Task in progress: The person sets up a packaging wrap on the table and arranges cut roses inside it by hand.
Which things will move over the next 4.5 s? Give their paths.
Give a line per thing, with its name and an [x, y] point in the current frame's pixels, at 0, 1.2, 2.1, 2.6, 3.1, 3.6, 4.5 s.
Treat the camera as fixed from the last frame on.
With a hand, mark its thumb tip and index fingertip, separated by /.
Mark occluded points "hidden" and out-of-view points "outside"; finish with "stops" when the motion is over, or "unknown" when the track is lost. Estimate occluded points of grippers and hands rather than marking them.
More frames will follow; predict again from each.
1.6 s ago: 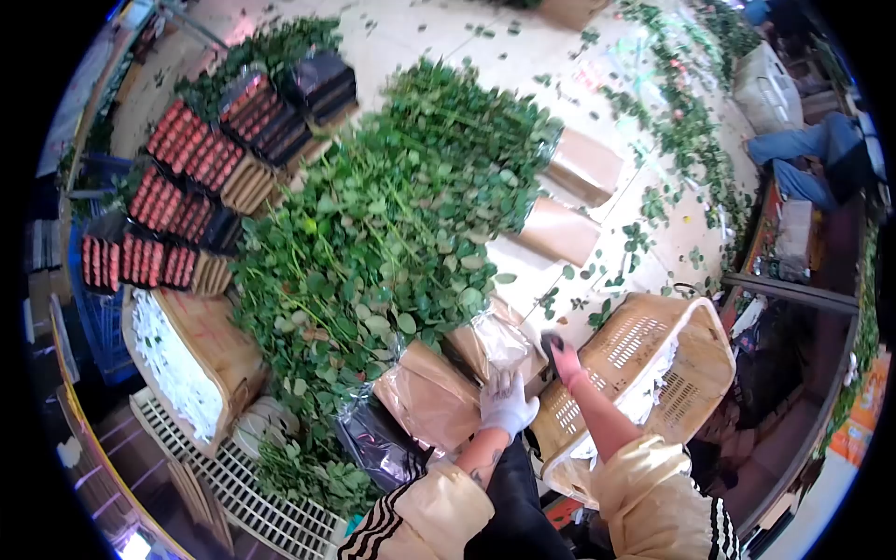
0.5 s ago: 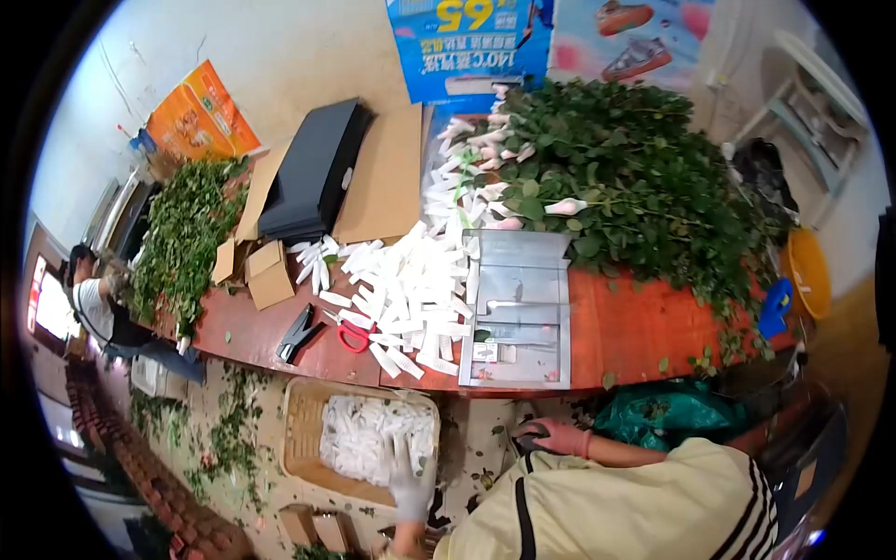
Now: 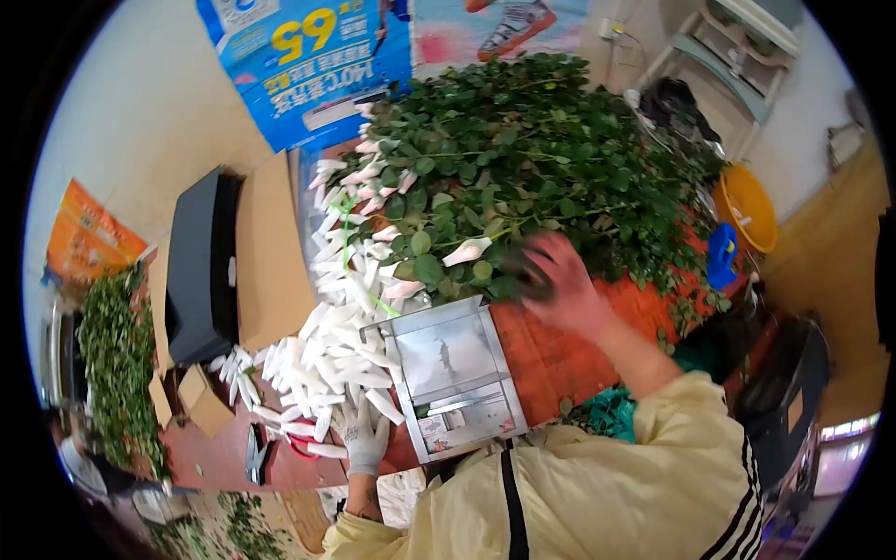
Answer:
small brown cardboard piece: hidden hidden [799, 400] [802, 404] [767, 410] [719, 411] [724, 491]
black corrugated wrapping sheet: [804, 375] [804, 375] [804, 375] [804, 375] [804, 375] [795, 400] [716, 491]
left hand: [385, 422]/[360, 396] [201, 331]/[196, 324] unknown
right hand: [520, 304]/[512, 267] [512, 273]/[514, 234] unknown

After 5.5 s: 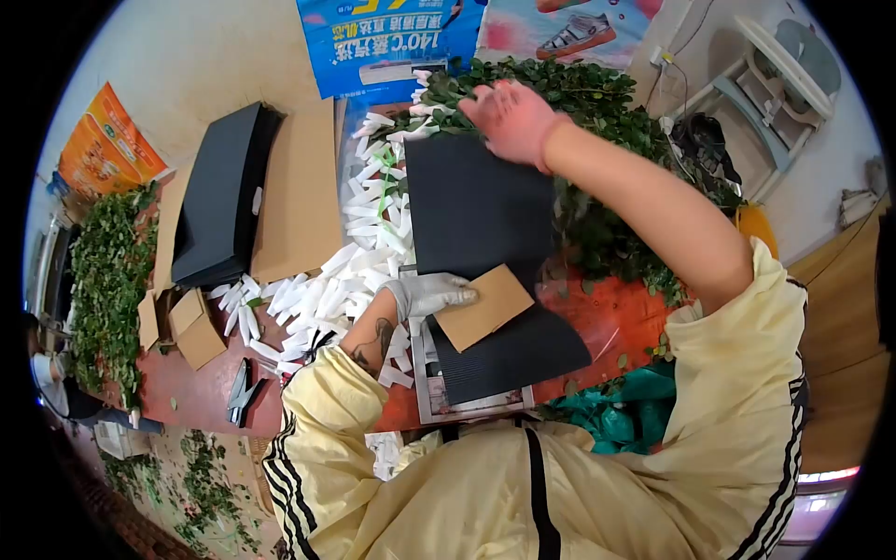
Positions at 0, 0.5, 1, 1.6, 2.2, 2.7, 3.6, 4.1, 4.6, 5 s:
small brown cardboard piece: [483, 307] [463, 338] [634, 329] [608, 314] [608, 314] [608, 314] [608, 314] [610, 320] [524, 328] [452, 324]
black corrugated wrapping sheet: [486, 263] [474, 264] [471, 277] [475, 274] [466, 303] [470, 312] [502, 291] [505, 285] [466, 281] [468, 307]
left hand: [476, 299]/[475, 300] [441, 296]/[444, 311] [431, 317]/[444, 317] [439, 337]/[431, 333] [435, 385]/[425, 369] [418, 361]/[430, 357] [431, 346]/[437, 333] [419, 352]/[424, 352] [444, 372]/[461, 352] [432, 344]/[436, 340]
right hand: [492, 142]/[472, 109] [510, 278]/[504, 292] [612, 279]/[594, 274] [493, 319]/[467, 307] [484, 335]/[460, 321] [476, 337]/[445, 322] [521, 318]/[499, 293] [606, 319]/[635, 303] [525, 289]/[510, 289] [462, 309]/[467, 306]

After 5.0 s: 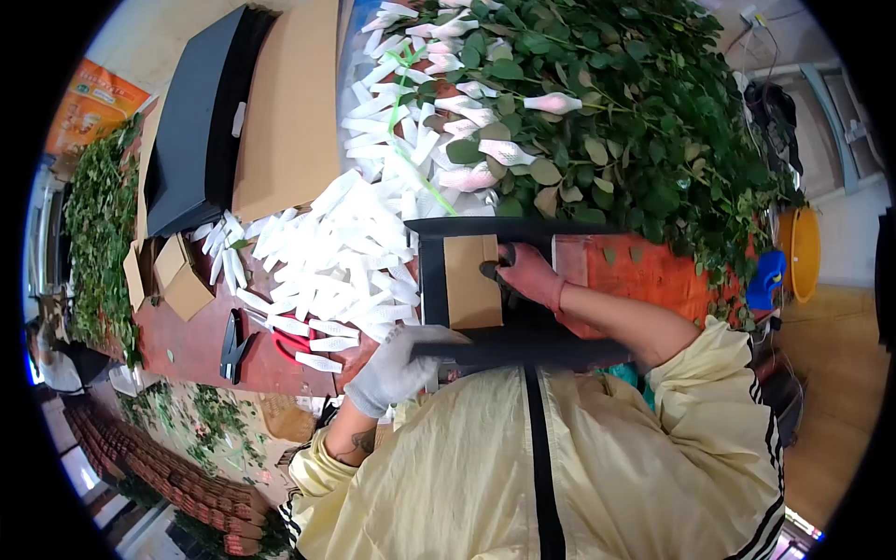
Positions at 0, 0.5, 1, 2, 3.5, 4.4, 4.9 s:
bunch of pink roses: [616, 115] [616, 115] [616, 115] [616, 115] [616, 115] [630, 130] [735, 28]
left hand: [445, 348]/[451, 330] [447, 397]/[475, 343] [424, 318]/[444, 288] [439, 320]/[440, 290] [434, 312]/[446, 293] [447, 321]/[456, 286] [491, 66]/[500, 47]
right hand: [486, 266]/[491, 258] [484, 265]/[492, 263] [483, 264]/[499, 257] [479, 268]/[490, 269] [547, 369]/[530, 316] [601, 108]/[597, 102] outside

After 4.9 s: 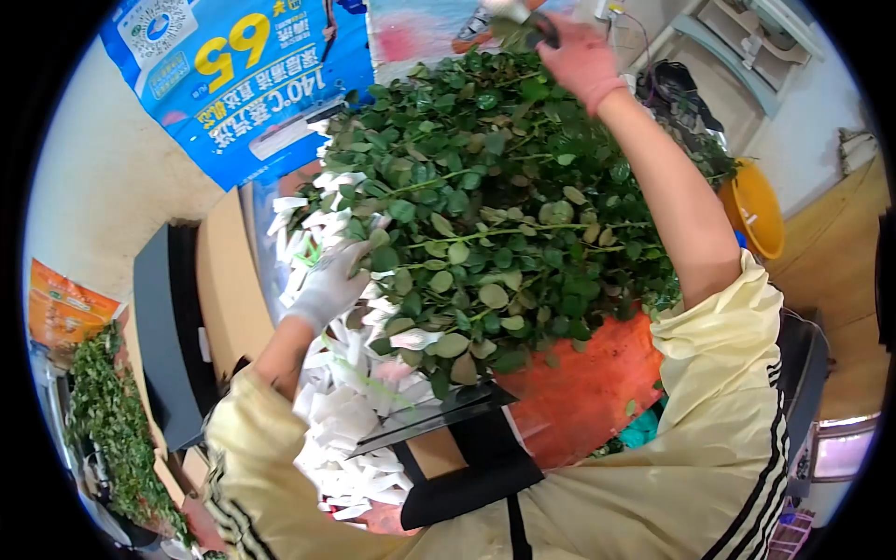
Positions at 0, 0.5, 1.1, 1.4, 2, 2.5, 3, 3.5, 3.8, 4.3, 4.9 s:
bunch of pink roses: [574, 77] [613, 61] [696, 1] [436, 336] [835, 88] [434, 279] [574, 158] [818, 132] [503, 343] [770, 90] [763, 373]
left hand: [363, 277]/[365, 249] [359, 283]/[351, 263] [327, 303]/[351, 279] [269, 289]/[317, 260] [378, 287]/[383, 263] [355, 294]/[365, 277] [396, 309]/[406, 293] [407, 308]/[411, 308] [362, 290]/[393, 293] [260, 419]/[348, 326] [266, 509]/[289, 449]
right hand: [538, 41]/[539, 16] [598, 37]/[592, 16] outside [396, 313]/[368, 247] unknown

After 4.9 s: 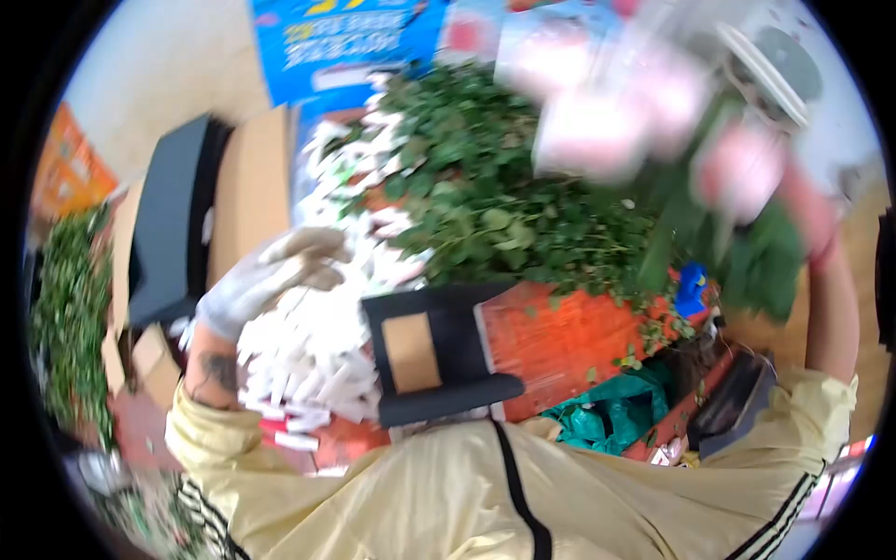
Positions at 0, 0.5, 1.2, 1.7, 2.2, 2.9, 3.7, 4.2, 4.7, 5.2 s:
bunch of pink roses: [693, 189] [480, 353] [488, 347] [491, 334] [478, 342] [470, 338] [467, 339] [469, 341] [472, 345] [472, 333]
left hand: [303, 266]/[336, 242] [368, 380]/[375, 351] [415, 373]/[419, 336] [408, 351]/[399, 353] [396, 353]/[387, 331] [394, 362]/[393, 343] [394, 386]/[384, 380] [387, 383]/[383, 379] [326, 365]/[327, 357] [408, 393]/[411, 386]
right hand: [735, 213]/[715, 150] [471, 367]/[454, 331] [523, 362]/[493, 334] [816, 157]/[822, 133] [483, 327]/[465, 311] [450, 381]/[437, 359] [444, 375]/[435, 368] [445, 372]/[421, 362] [446, 371]/[426, 366] [451, 371]/[438, 350]

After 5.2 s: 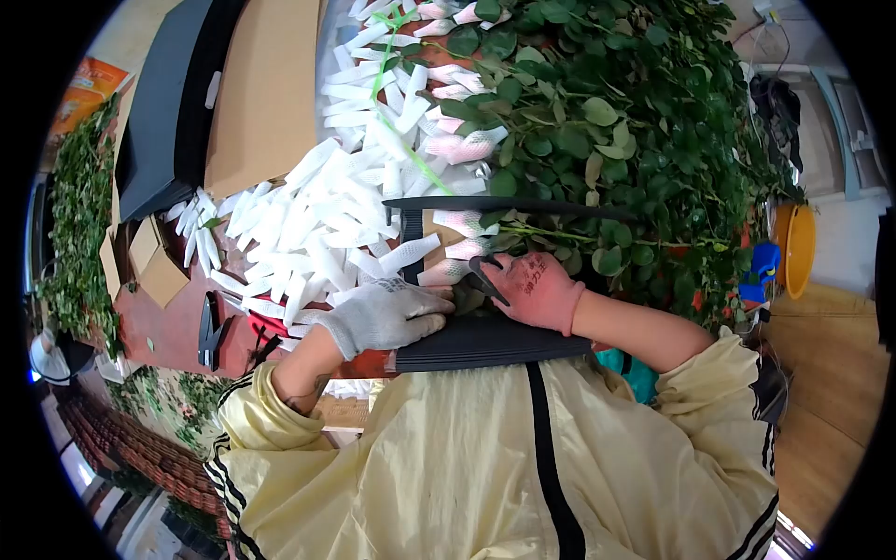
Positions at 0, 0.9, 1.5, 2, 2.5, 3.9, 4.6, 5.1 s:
left hand: [438, 322]/[444, 308] [428, 303]/[437, 284] [383, 283]/[399, 256] [452, 327]/[452, 315] [415, 281]/[417, 272] [457, 318]/[457, 291] [454, 313]/[455, 291] [447, 313]/[453, 290]
right hand: [499, 296]/[489, 263] [480, 288]/[464, 263] [479, 287]/[461, 259] [482, 283]/[467, 262] [482, 280]/[462, 260] [480, 277]/[472, 265] [486, 271]/[481, 237] [479, 269]/[467, 247]

